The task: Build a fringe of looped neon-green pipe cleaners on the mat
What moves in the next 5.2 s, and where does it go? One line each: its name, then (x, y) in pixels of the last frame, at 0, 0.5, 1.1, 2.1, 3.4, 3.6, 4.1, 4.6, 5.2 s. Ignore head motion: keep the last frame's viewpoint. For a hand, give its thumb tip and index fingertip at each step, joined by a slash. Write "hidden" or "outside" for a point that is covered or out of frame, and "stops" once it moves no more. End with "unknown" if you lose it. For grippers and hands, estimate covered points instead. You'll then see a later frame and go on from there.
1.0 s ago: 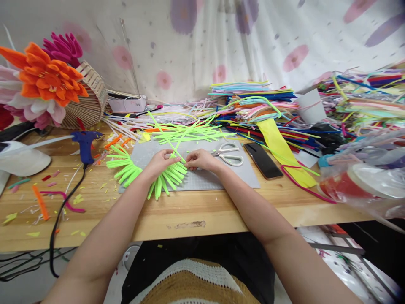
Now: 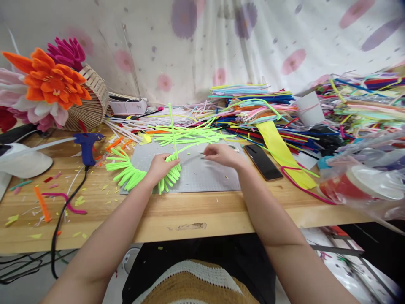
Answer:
neon-green looped pipe cleaner fringe: (165, 181) (163, 182) (164, 182) (137, 180) (134, 177) (133, 177) (135, 177) (162, 176) (165, 176)
white-handled scissors: (223, 155) (223, 156) (224, 159) (180, 159) (190, 155) (213, 153) (227, 156) stops
short neon-green pipe cleaner: (173, 131) (174, 132) (171, 133) (182, 125) (186, 120) (166, 146) (161, 148) (172, 142) (166, 149)
left hand: (180, 161)/(178, 162) (178, 162)/(172, 167) (178, 161)/(174, 164) (175, 158)/(175, 157) (168, 154)/(170, 149) (167, 152)/(168, 147) (168, 150)/(168, 151) (174, 152)/(172, 151) (179, 156)/(173, 153)
right hand: (207, 159)/(205, 158) (235, 162)/(228, 158) (233, 164)/(227, 158) (179, 165)/(187, 155) (189, 161)/(195, 158) (213, 160)/(215, 154) (224, 152)/(223, 148) (182, 156)/(183, 161) (183, 158)/(185, 162)

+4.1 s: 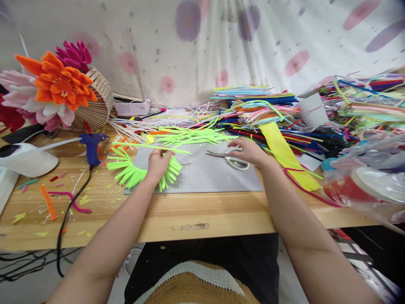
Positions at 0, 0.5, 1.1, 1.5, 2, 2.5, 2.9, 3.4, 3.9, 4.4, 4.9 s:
neon-green looped pipe cleaner fringe: (139, 177) (165, 176) (168, 176) stops
short neon-green pipe cleaner: (165, 149) (175, 143) (169, 149) (170, 134) (164, 140) (165, 140) (163, 137) (166, 133) (163, 134) (167, 133) (170, 133)
left hand: (172, 150)/(172, 151) (177, 153)/(175, 151) (182, 156)/(177, 153) (179, 154)/(174, 151) (181, 154)/(175, 153) (180, 153)/(175, 153) (180, 152)/(174, 152) (182, 153)/(178, 153) (182, 153)/(179, 154) (185, 156)/(181, 152) (184, 157)/(176, 142)
right hand: (226, 152)/(226, 149) (185, 156)/(186, 162) (186, 158)/(188, 163) (185, 159)/(186, 166) (185, 161)/(186, 164) (184, 162)/(186, 167) (183, 164)/(185, 169) (185, 166)/(187, 169) (185, 165)/(187, 169) (192, 152)/(184, 144) (180, 150)/(170, 144)

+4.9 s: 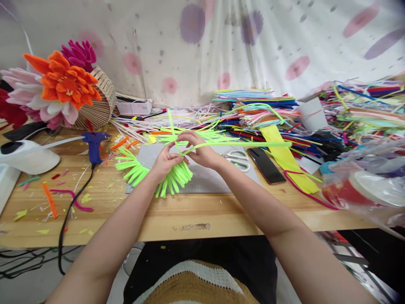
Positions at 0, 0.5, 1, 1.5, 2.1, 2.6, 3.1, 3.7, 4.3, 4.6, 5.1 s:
short neon-green pipe cleaner: (173, 133) (179, 153) (182, 157) (183, 162) (179, 160) (203, 167) (190, 138) (170, 146) (175, 146) (165, 143) (161, 146)
left hand: (186, 158)/(179, 143) (182, 155)/(174, 139) (183, 155)/(180, 152) (184, 158)/(180, 157) (180, 155)/(176, 155) (184, 157)/(180, 152) (185, 161)/(183, 152) (188, 166)/(177, 148) (188, 162)/(183, 154) (184, 156)/(179, 154) (178, 151)/(174, 152)
right hand: (182, 151)/(173, 145) (183, 151)/(183, 155) (187, 160)/(189, 163) (188, 162)/(190, 165) (184, 165)/(185, 170) (186, 160)/(184, 156) (183, 159)/(186, 157) (179, 161)/(183, 160) (180, 155)/(186, 159) (180, 160)/(184, 157) (175, 165)/(180, 159)

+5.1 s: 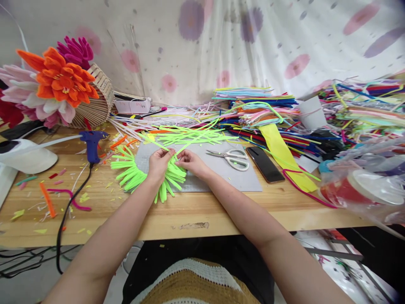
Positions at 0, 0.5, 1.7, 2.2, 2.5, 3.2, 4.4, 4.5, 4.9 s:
short neon-green pipe cleaner: (159, 145) (160, 138) (188, 167) (180, 157) (179, 158) (177, 154) stops
left hand: (177, 150)/(173, 151) (179, 149)/(174, 151) (187, 162)/(183, 163) (181, 152)/(178, 149) (180, 153)/(179, 154) (170, 147)/(168, 149) (175, 150)/(172, 151) (175, 150)/(172, 151) (169, 145)/(170, 151)
right hand: (174, 164)/(179, 158) (176, 156)/(179, 157) (180, 155)/(173, 153) (183, 156)/(184, 160) (183, 158)/(182, 162) stops

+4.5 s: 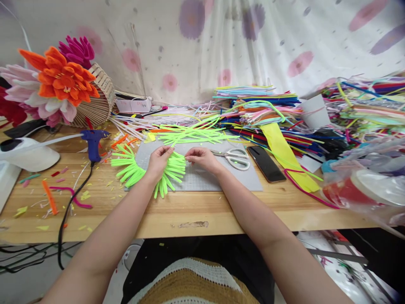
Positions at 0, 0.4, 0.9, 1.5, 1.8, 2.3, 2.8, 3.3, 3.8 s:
short neon-green pipe cleaner: (179, 156) (178, 154) (179, 155) (178, 154) (177, 155) (180, 163) (182, 164) (183, 166) hidden
right hand: (185, 158)/(186, 158) (185, 158)/(186, 159) (184, 159)/(185, 161) (185, 158)/(185, 165) (183, 160)/(184, 168) (177, 159)/(175, 161) (177, 156)/(176, 159) (177, 157)/(177, 158) (181, 154)/(177, 154)

